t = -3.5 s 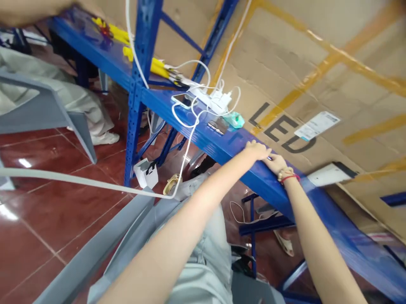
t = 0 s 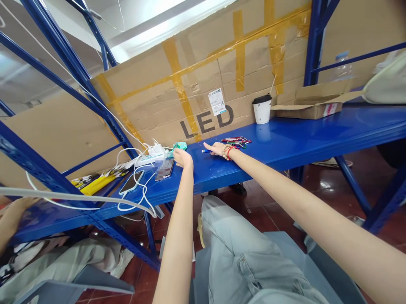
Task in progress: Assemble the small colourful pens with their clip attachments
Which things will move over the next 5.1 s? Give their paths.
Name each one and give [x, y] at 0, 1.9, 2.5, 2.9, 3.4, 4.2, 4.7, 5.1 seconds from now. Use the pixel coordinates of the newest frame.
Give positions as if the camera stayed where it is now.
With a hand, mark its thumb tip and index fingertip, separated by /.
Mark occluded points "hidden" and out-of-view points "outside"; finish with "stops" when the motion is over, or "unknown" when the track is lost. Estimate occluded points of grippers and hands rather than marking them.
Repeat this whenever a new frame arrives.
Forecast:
left hand: [180, 144]/[189, 146] [194, 141]/[200, 149] [201, 144]/[206, 153] [198, 143]/[205, 153] [194, 142]/[203, 153] [199, 143]/[205, 152] [188, 142]/[199, 152] [189, 142]/[200, 153]
right hand: [202, 143]/[212, 157] [201, 151]/[210, 157] [201, 153]/[209, 158] [200, 147]/[211, 158] [201, 156]/[211, 158] stops

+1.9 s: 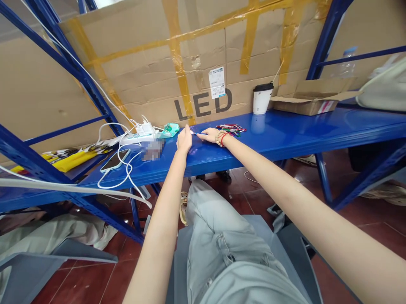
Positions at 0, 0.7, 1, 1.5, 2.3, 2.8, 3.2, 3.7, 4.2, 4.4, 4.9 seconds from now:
left hand: [187, 122]/[193, 132] [194, 126]/[199, 137] [192, 125]/[198, 137] [187, 124]/[196, 137] [193, 125]/[197, 136] [180, 122]/[191, 135] [182, 122]/[193, 136] [184, 123]/[194, 137] [186, 125]/[194, 138] [185, 125]/[193, 138] [179, 125]/[192, 137]
right hand: [194, 134]/[202, 142] [193, 136]/[201, 142] [194, 129]/[203, 142] [193, 139]/[203, 143] [193, 140]/[203, 142] [193, 134]/[202, 142] [193, 137]/[201, 142] [193, 139]/[203, 142] [193, 140]/[203, 142] [193, 138]/[202, 142] [196, 126]/[205, 141]

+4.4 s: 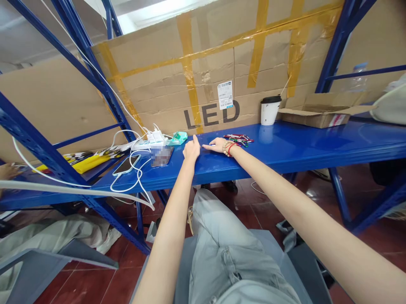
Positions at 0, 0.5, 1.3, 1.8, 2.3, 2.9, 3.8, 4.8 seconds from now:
right hand: [201, 147]/[209, 151] [205, 135]/[212, 150] [202, 139]/[212, 151] [202, 143]/[212, 152] [202, 141]/[212, 151] [201, 145]/[213, 153] stops

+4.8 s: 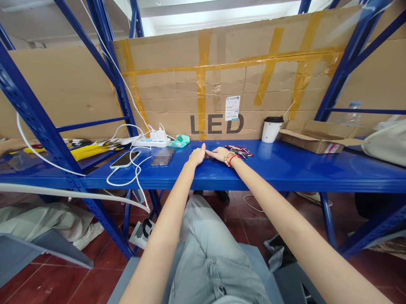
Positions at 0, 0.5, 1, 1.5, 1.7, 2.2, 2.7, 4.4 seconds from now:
left hand: [205, 143]/[208, 158] [204, 143]/[208, 158] [205, 143]/[208, 158] [205, 142]/[208, 158] [205, 142]/[209, 158] [205, 142]/[209, 157] [205, 143]/[209, 157] [183, 140]/[193, 145]
right hand: [203, 151]/[212, 160] [203, 152]/[213, 160] [203, 150]/[213, 160] [204, 148]/[213, 159] [204, 148]/[213, 160] [203, 151]/[213, 160] [203, 152]/[211, 160] [226, 150]/[230, 148]

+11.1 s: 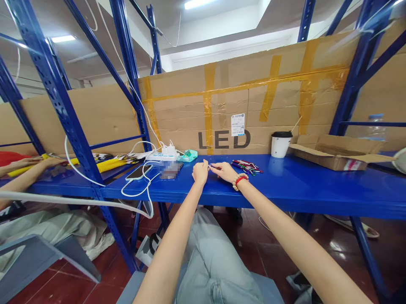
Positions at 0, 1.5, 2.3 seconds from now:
small red pen: [216, 167] [224, 162] [219, 161]
right hand: [210, 168]/[207, 171] [217, 158]/[215, 163] [212, 159]/[212, 162]

